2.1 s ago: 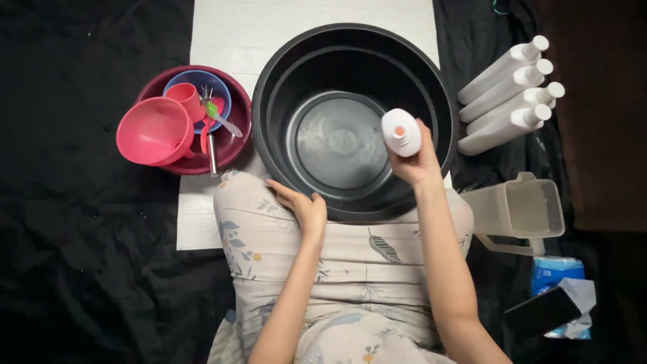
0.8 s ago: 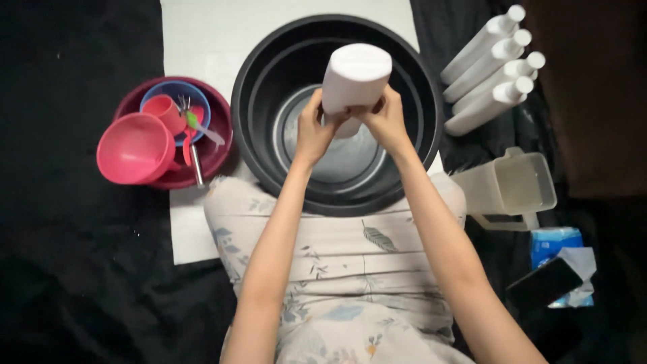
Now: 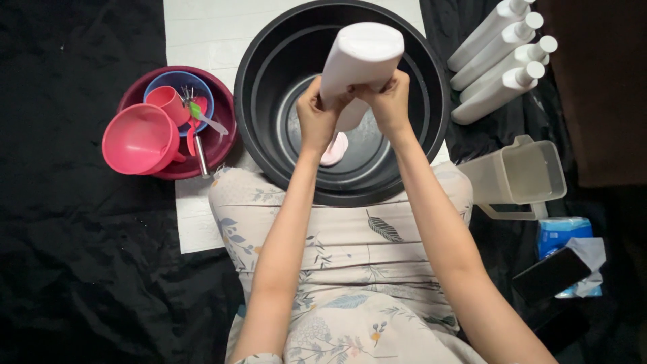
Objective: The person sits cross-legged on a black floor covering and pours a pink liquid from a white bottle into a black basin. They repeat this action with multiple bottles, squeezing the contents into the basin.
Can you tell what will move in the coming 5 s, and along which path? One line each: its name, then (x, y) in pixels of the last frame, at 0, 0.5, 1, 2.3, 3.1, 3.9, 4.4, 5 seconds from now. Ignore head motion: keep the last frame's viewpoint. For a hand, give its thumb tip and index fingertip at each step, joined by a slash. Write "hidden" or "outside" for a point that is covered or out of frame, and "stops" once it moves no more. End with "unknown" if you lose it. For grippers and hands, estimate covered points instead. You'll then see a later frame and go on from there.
uncapped white squeeze bottle: (359, 71) (359, 78) (368, 88) (364, 78) (358, 78) (348, 88) (365, 70) (370, 62)
left hand: (352, 88)/(338, 96) (380, 134)/(318, 70) (377, 138)/(356, 89) (357, 110)/(348, 82) (352, 94)/(338, 81) (367, 108)/(370, 70) (397, 110)/(352, 68) (380, 110)/(352, 71)
right hand: (350, 88)/(361, 88) (373, 86)/(360, 89) (342, 126)/(346, 77) (361, 103)/(371, 72) (355, 93)/(369, 78) (327, 113)/(341, 44) (337, 93)/(345, 57) (334, 97)/(357, 29)

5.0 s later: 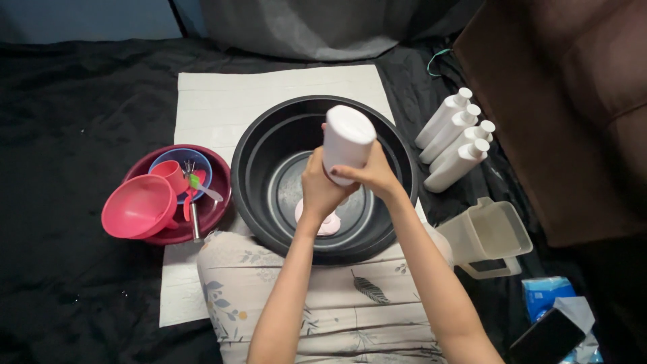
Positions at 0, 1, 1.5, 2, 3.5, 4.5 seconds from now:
uncapped white squeeze bottle: (347, 145) (373, 123) (518, 100) (375, 181) (342, 142) (344, 132)
left hand: (358, 183)/(333, 152) (346, 180)/(302, 124) (249, 221)/(229, 193) (253, 217)/(231, 193) (334, 169)/(326, 150) (339, 161)/(327, 157)
right hand: (317, 171)/(334, 121) (348, 145)/(363, 130) (496, 128)/(506, 113) (365, 187)/(384, 180) (337, 174)/(350, 137) (340, 168)/(345, 156)

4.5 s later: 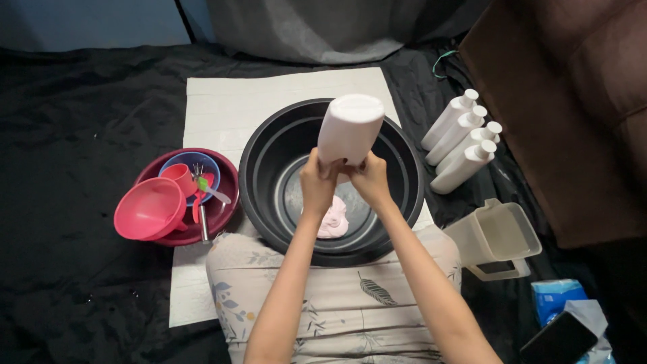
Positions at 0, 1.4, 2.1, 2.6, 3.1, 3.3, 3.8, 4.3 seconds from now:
uncapped white squeeze bottle: (349, 133) (349, 141) (349, 146) (351, 151) (345, 147) (340, 148) (344, 143) (347, 149)
left hand: (344, 162)/(332, 158) (361, 158)/(340, 130) (350, 152)/(339, 143) (343, 182)/(334, 162) (335, 173)/(326, 161) (334, 173)/(325, 170) (377, 175)/(314, 133) (359, 175)/(338, 141)
right hand: (345, 170)/(350, 158) (353, 161)/(355, 127) (354, 151)/(360, 142) (353, 153)/(359, 140) (345, 174)/(350, 167) (347, 174)/(351, 171) (343, 177)/(349, 165) (328, 188)/(350, 143)

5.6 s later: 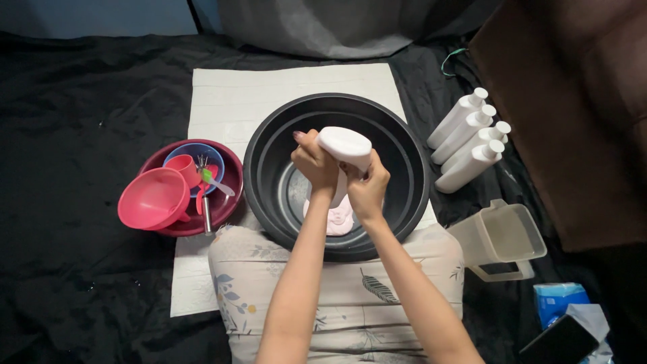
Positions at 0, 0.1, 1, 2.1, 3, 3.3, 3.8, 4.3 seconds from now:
uncapped white squeeze bottle: (344, 157) (344, 156) (359, 154) (352, 137) (369, 146) (361, 144) (363, 147) (346, 155)
left hand: (294, 135)/(324, 154) (295, 135)/(322, 152) (363, 184)/(337, 154) (351, 169)/(338, 149) (347, 173)/(342, 163) (344, 171)/(334, 174) (346, 176)/(340, 175) (364, 180)/(340, 150)
right hand: (344, 159)/(352, 156) (347, 160)/(352, 160) (343, 179)/(358, 155) (349, 187)/(360, 135) (353, 174)/(354, 163) (351, 172)/(353, 167) (351, 178)/(358, 170) (336, 194)/(347, 153)

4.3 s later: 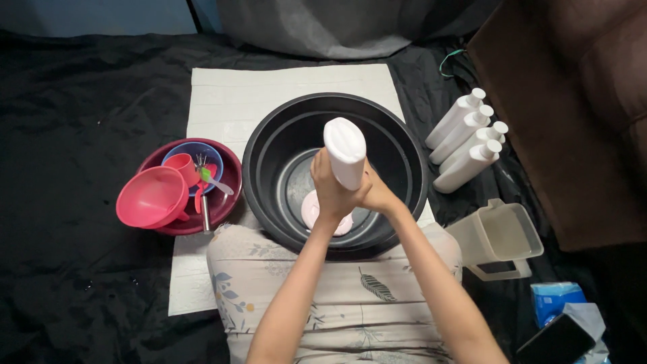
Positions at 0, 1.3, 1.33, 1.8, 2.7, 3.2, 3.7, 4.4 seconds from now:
uncapped white squeeze bottle: (346, 154) (355, 143) (357, 144) (360, 145) (370, 148) (378, 146) (378, 155) (374, 146)
left hand: (363, 178)/(339, 148) (357, 146)/(344, 142) (357, 146)/(344, 144) (357, 171)/(336, 136) (350, 175)/(340, 179) (349, 180)/(341, 182) (373, 208)/(365, 139) (374, 187)/(357, 158)
right hand: (336, 193)/(346, 151) (365, 144)/(367, 131) (364, 145)/(368, 133) (367, 139)/(378, 128) (357, 179)/(359, 170) (343, 177)/(397, 136) (340, 186)/(362, 159) (337, 187)/(354, 136)

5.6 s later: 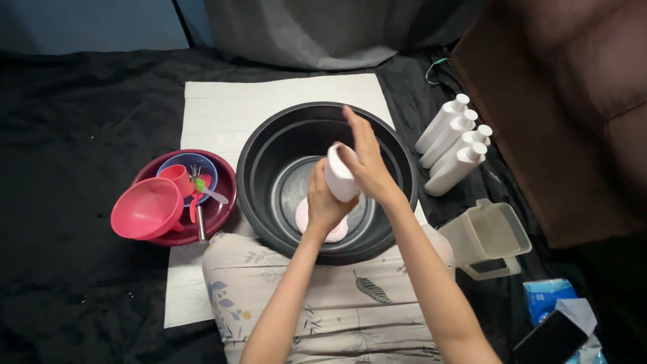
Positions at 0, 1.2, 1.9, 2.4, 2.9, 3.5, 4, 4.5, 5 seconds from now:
uncapped white squeeze bottle: (342, 173) (369, 162) (506, 82) (378, 164) (441, 82) (379, 160) (403, 135) (384, 166) (401, 134)
left hand: (357, 197)/(329, 159) (263, 217)/(237, 195) (262, 219)/(239, 199) (265, 205)/(232, 191) (280, 179)/(256, 162) (258, 214)/(237, 193) (258, 213)/(237, 193) (256, 212)/(236, 192) (280, 194)/(254, 172)
right hand: (333, 147)/(344, 107) (355, 173)/(371, 173) (492, 84)/(539, 79) (364, 172)/(384, 168) (406, 119)/(441, 93) (362, 167)/(384, 160) (379, 143)/(407, 127) (372, 163)/(392, 159) (380, 146)/(399, 129)

